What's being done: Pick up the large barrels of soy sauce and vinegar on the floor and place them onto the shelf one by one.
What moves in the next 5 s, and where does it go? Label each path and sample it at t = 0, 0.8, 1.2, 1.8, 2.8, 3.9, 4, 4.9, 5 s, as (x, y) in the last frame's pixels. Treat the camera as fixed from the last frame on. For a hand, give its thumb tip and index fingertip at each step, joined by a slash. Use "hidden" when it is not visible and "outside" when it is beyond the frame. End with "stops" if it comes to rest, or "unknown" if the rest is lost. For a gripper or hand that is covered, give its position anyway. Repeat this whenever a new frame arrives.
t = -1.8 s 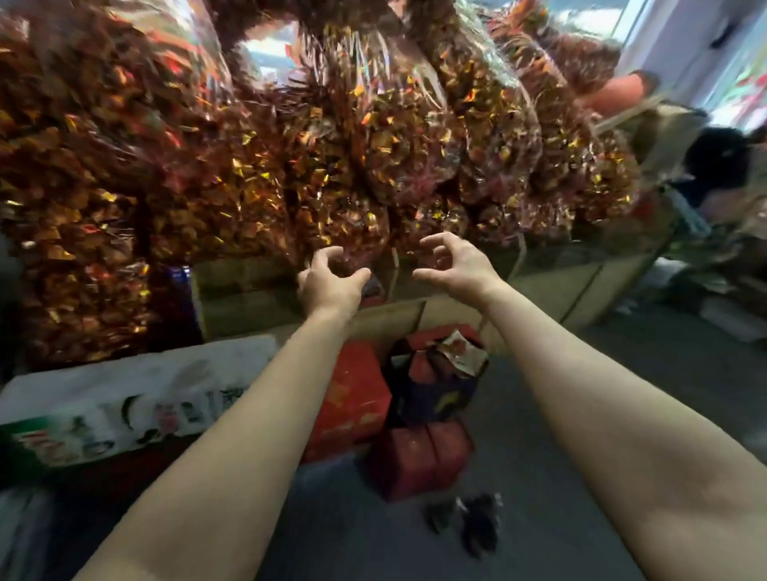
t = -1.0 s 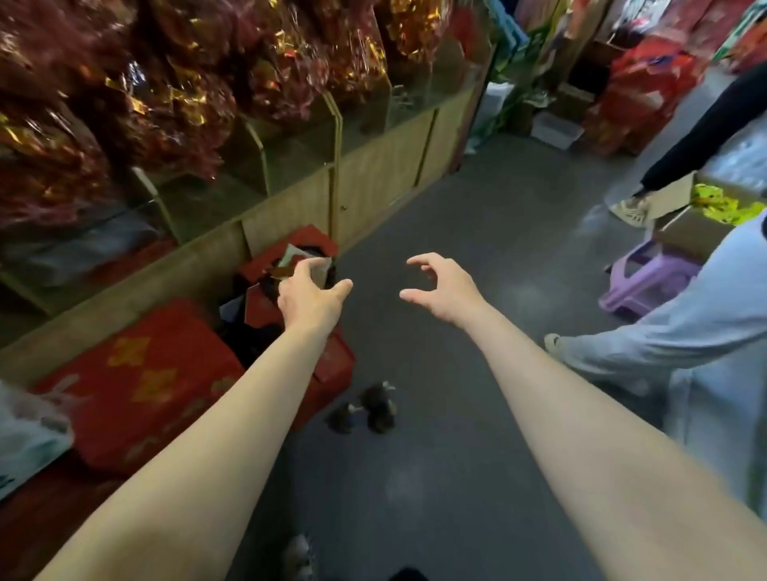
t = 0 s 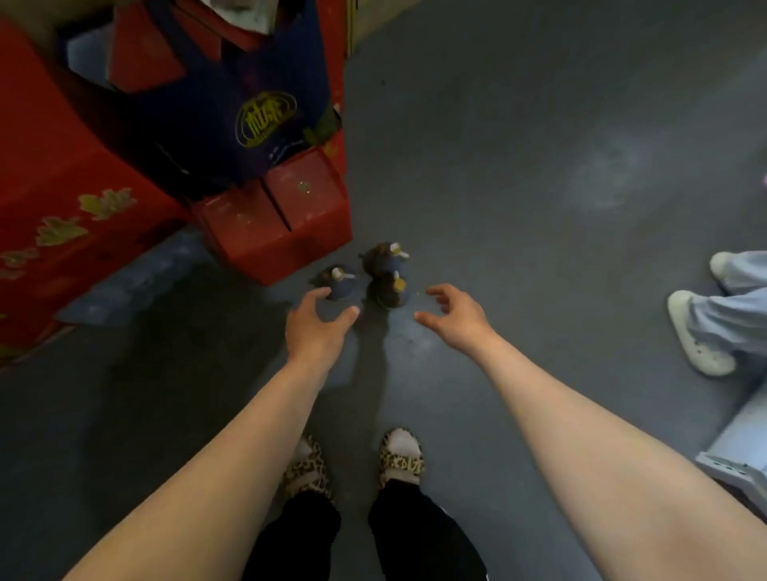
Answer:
small spouted vinegar bottle with green-yellow label: (388, 290) (388, 290) (385, 303) (372, 313) (380, 274) (344, 321) (313, 327) hidden hidden
left hand: (354, 305)/(328, 289) (389, 313)/(381, 285) (376, 312)/(377, 292) (360, 294)/(367, 296) (374, 282)/(365, 254) (329, 321)/(324, 301) (288, 327)/(283, 301) unknown
right hand: (414, 317)/(427, 295) (397, 328)/(408, 292) (387, 324)/(397, 299) (379, 335)/(376, 313) (381, 301)/(383, 288) (345, 345)/(351, 339) (310, 354)/(321, 346) unknown

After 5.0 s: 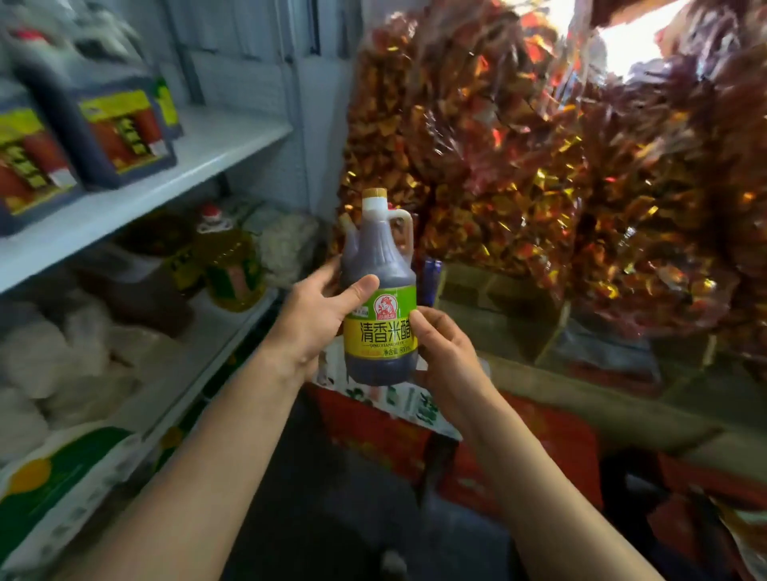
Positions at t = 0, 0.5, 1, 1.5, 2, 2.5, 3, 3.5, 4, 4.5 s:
small spouted vinegar bottle with green-yellow label: (379, 298) (218, 161) (163, 119) (200, 91) (210, 78) (182, 69) (172, 65) (163, 59) (152, 58) (141, 48)
left hand: (380, 280)/(361, 256) (212, 145)/(181, 137) (171, 114)/(145, 104) (207, 91)/(184, 81) (215, 84)/(190, 71) (187, 76)/(157, 63) (171, 78)/(147, 70) (168, 86)/(153, 84) (148, 79)/(149, 99) (156, 75)/(141, 94)
right hand: (405, 314)/(404, 315) (245, 179)/(250, 194) (195, 140)/(202, 152) (225, 113)/(229, 120) (230, 102)/(226, 101) (201, 93)/(199, 94) (189, 84)/(191, 84) (188, 68)/(174, 79) (181, 66)/(168, 73) (175, 66)/(168, 88)

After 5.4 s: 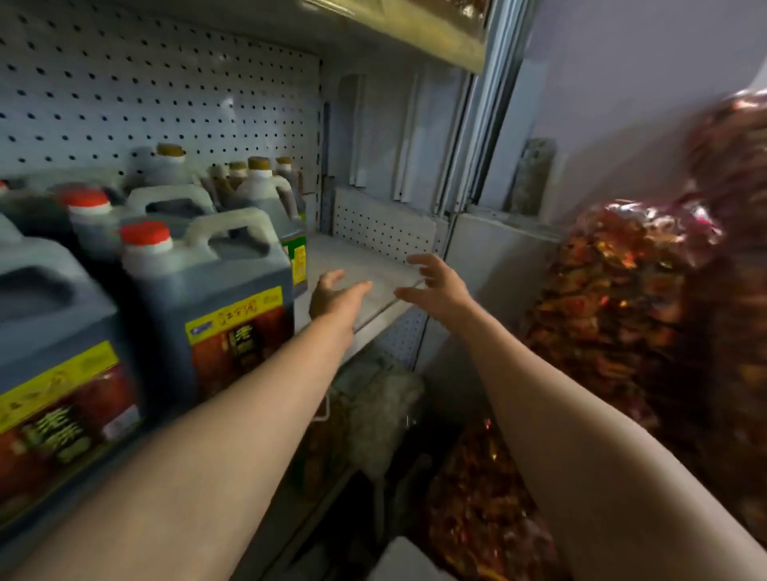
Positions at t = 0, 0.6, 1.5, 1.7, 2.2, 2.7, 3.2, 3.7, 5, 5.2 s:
left hand: (367, 280)/(344, 271) outside/(527, 526) unknown
right hand: (396, 292)/(407, 261) outside unknown

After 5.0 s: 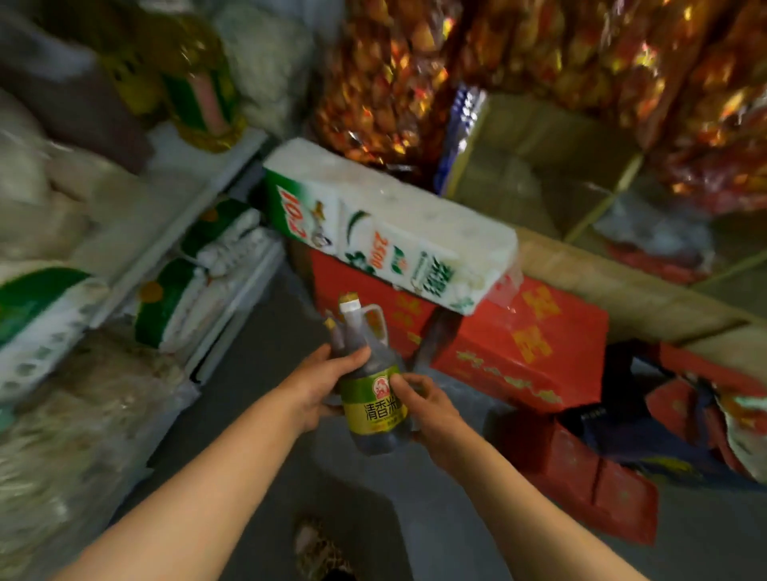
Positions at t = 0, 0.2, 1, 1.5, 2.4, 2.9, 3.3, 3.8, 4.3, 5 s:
small spouted vinegar bottle with green-yellow label: (372, 383) (316, 293) outside outside outside outside outside stops
left hand: (374, 352)/(364, 347) (312, 271)/(307, 261) outside outside outside outside outside outside outside outside
right hand: (389, 379)/(390, 385) (331, 292)/(339, 307) outside outside outside outside outside outside outside (571, 8)/outside

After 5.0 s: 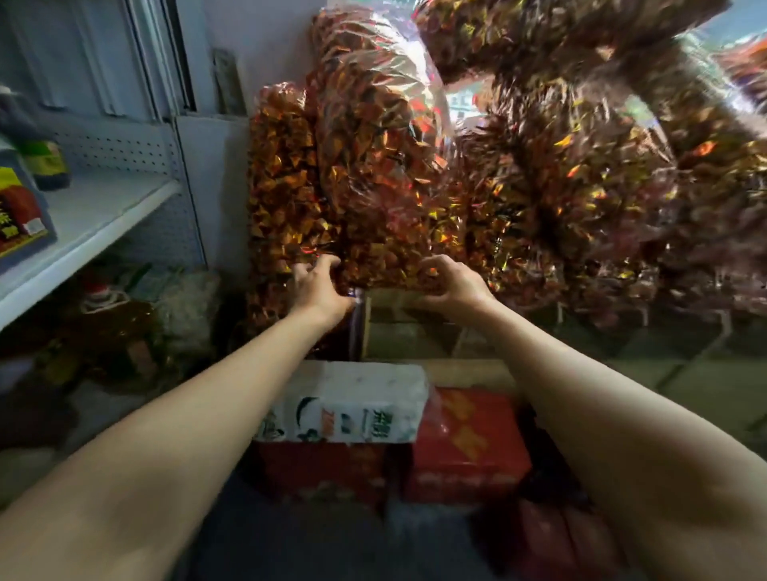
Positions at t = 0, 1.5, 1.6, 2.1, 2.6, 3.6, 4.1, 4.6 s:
small spouted vinegar bottle with green-yellow label: hidden outside outside outside outside outside (580, 580) (405, 471)
left hand: (357, 296)/(336, 260) (766, 561)/(734, 520) outside/(722, 550) outside outside outside (584, 542)/(558, 548) (413, 460)/(384, 445)
right hand: (415, 303)/(422, 266) outside outside outside outside outside outside/(576, 564) (426, 477)/(422, 467)

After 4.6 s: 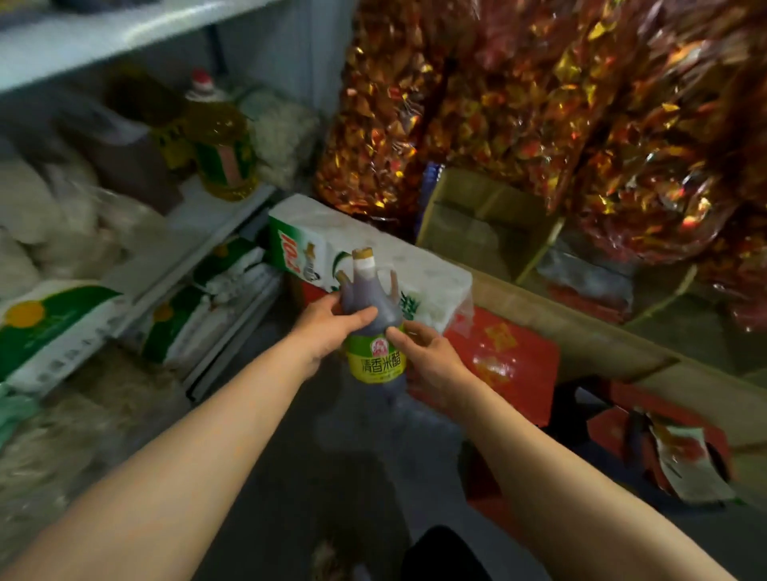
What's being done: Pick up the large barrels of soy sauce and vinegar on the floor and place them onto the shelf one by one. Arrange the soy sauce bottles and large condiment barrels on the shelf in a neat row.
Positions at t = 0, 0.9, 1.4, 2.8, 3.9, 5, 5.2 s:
small spouted vinegar bottle with green-yellow label: (372, 323) outside outside outside outside hidden hidden
left hand: (376, 311)/(361, 290) outside outside outside outside unknown
right hand: (381, 331)/(389, 328) outside/(125, 4) outside outside outside outside outside

